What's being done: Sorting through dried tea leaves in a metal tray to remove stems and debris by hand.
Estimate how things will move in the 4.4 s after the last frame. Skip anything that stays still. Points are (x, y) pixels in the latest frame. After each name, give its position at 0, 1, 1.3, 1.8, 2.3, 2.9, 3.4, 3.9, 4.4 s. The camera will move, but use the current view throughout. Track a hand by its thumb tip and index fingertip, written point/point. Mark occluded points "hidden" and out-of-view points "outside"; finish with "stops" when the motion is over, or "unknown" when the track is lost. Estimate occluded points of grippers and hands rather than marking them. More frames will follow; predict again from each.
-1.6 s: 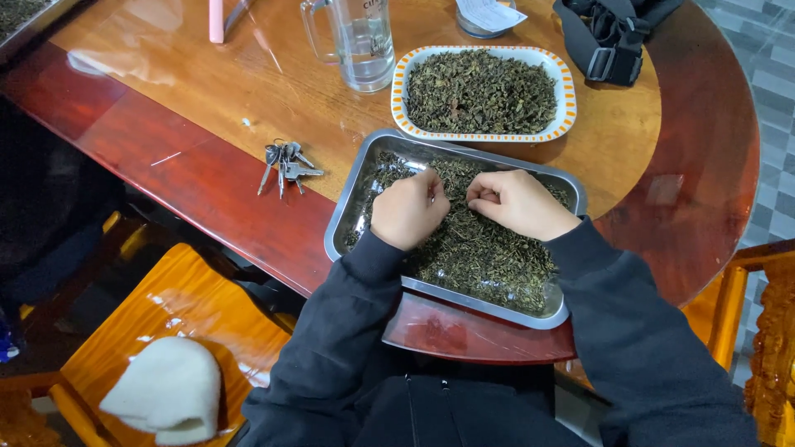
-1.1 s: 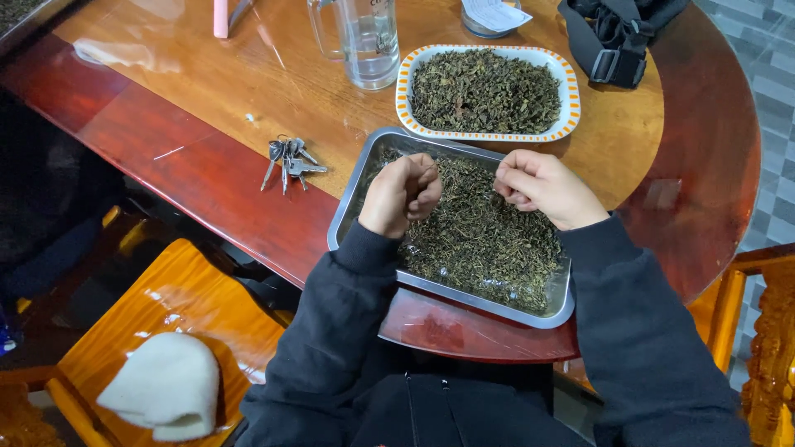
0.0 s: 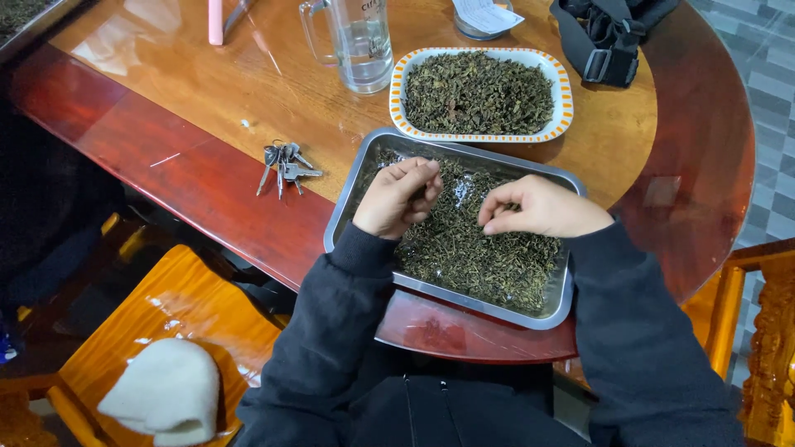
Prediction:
left hand: (435, 165)/(440, 182) (443, 220)/(444, 220) (465, 229)/(469, 224) (465, 224)/(463, 219) (434, 176)/(436, 181) (441, 229)/(441, 224) (441, 238)/(444, 229) (449, 238)/(448, 235) (439, 207)/(441, 205)
right hand: (484, 235)/(483, 228) (512, 162)/(505, 169) (519, 166)/(509, 161) (519, 166)/(509, 161) (507, 175)/(504, 174) (501, 196)/(503, 192) (499, 187)/(498, 181) (508, 165)/(505, 165) (503, 235)/(493, 245)

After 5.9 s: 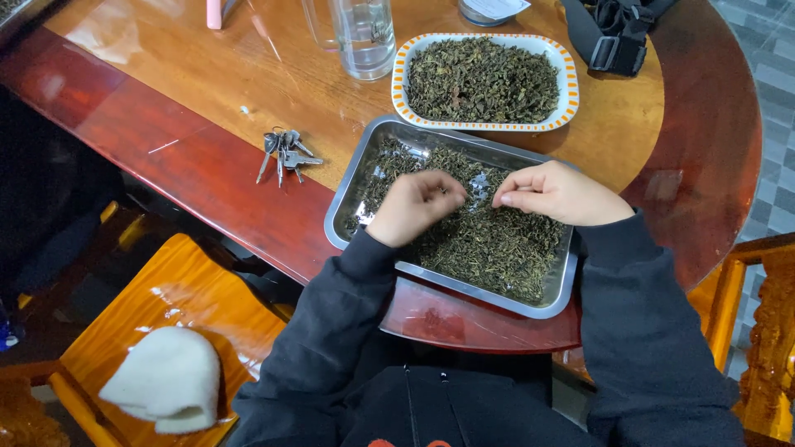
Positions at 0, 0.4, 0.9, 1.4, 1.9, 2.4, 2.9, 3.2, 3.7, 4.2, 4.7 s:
left hand: (463, 199)/(466, 192) (456, 219)/(455, 213) (454, 200)/(459, 182) (479, 241)/(480, 236) (436, 166)/(436, 172) (422, 169)/(425, 161) (430, 171)/(440, 167) (454, 195)/(457, 186) (445, 192)/(446, 193) (446, 188)/(459, 182) (439, 189)/(437, 190)
right hand: (502, 198)/(493, 206) (484, 224)/(481, 225) (485, 216)/(480, 222) (507, 170)/(503, 173) (503, 177)/(502, 167) (482, 197)/(473, 200) (467, 222)/(462, 226) (486, 192)/(489, 193) (493, 185)/(498, 187) (493, 181)/(494, 185) (505, 172)/(504, 177)

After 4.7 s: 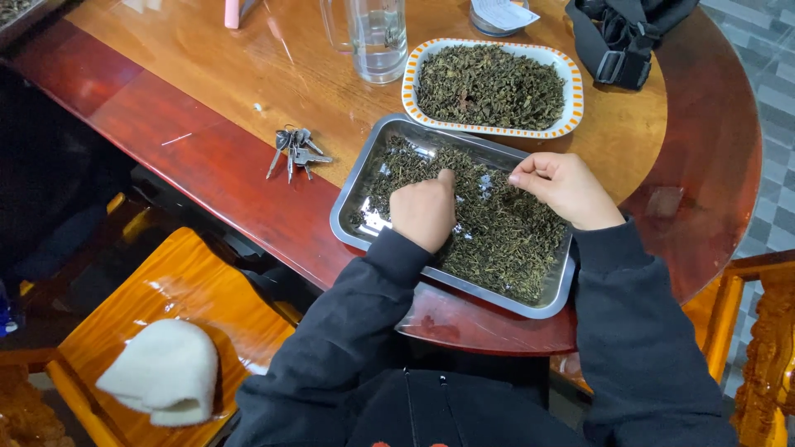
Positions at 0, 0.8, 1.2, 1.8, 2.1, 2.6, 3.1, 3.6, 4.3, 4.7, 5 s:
left hand: (446, 191)/(444, 192) (448, 177)/(454, 187) (443, 176)/(448, 187) (451, 166)/(448, 176) (434, 166)/(438, 168) (492, 245)/(497, 241) (494, 242)/(493, 240) (465, 200)/(467, 198) (462, 183)/(462, 182) (451, 183)/(454, 181) (452, 183)/(452, 190)
right hand: (511, 177)/(510, 182) (514, 185)/(517, 184) (515, 195)/(505, 198) (499, 226)/(497, 228) (490, 236)/(485, 238) (525, 178)/(516, 187) (529, 184)/(514, 178) (487, 272)/(474, 270) (487, 267)/(484, 266) (489, 253)/(487, 259) (510, 205)/(511, 210)

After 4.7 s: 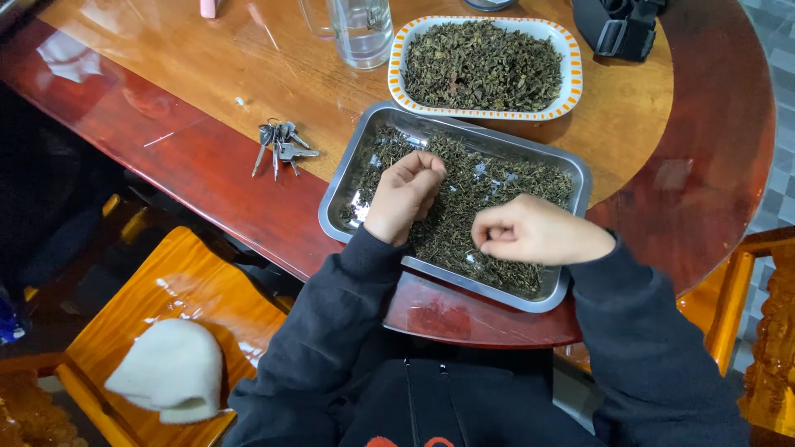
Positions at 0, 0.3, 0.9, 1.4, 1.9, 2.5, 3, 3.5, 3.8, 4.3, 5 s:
handful of dried tea leaves: hidden hidden hidden hidden hidden hidden hidden (473, 109) (530, 33) hidden hidden
left hand: (442, 173)/(444, 171) (442, 173)/(443, 180) (495, 244)/(509, 237) (487, 268)/(487, 263) (479, 219)/(482, 217) (443, 168)/(431, 163) (390, 147)/(427, 128) (356, 150)/(396, 120) (446, 175)/(461, 175) (487, 211)/(481, 208) (499, 209)/(512, 209)
right hand: (484, 245)/(482, 251) (503, 194)/(505, 199) (528, 168)/(532, 174) (529, 163)/(531, 168) (522, 165)/(529, 176) (489, 172)/(477, 178) (423, 132)/(415, 167) (464, 92)/(460, 101) outside (567, 11)/outside (574, 81)/(557, 64)

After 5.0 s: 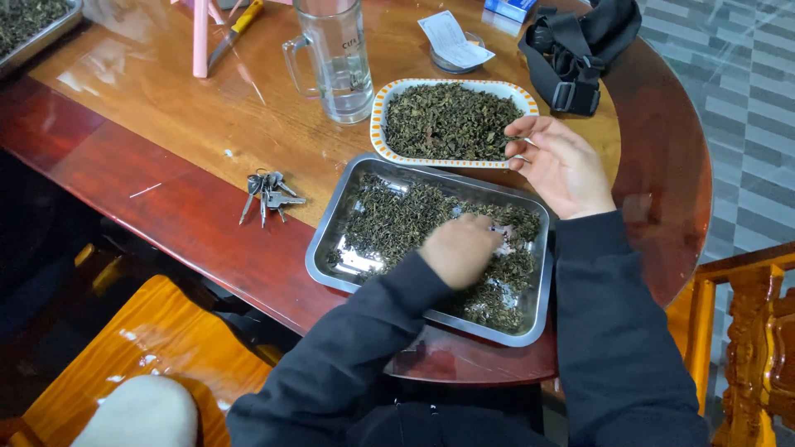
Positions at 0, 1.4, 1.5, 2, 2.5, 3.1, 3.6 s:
metal tray of tea leaves: (430, 250) (437, 241) (441, 239) stops
left hand: (479, 249)/(491, 249) (422, 226)/(428, 218) (428, 232)/(437, 225) (412, 200)/(416, 196) (404, 213)/(414, 210) (370, 197)/(393, 189) (363, 208)/(380, 206)
right hand: (536, 138)/(520, 124) (490, 325)/(481, 314) (502, 319)/(489, 307) (479, 247)/(481, 243) (452, 207)/(441, 199) (424, 224)/(411, 222) (404, 225)/(392, 226)

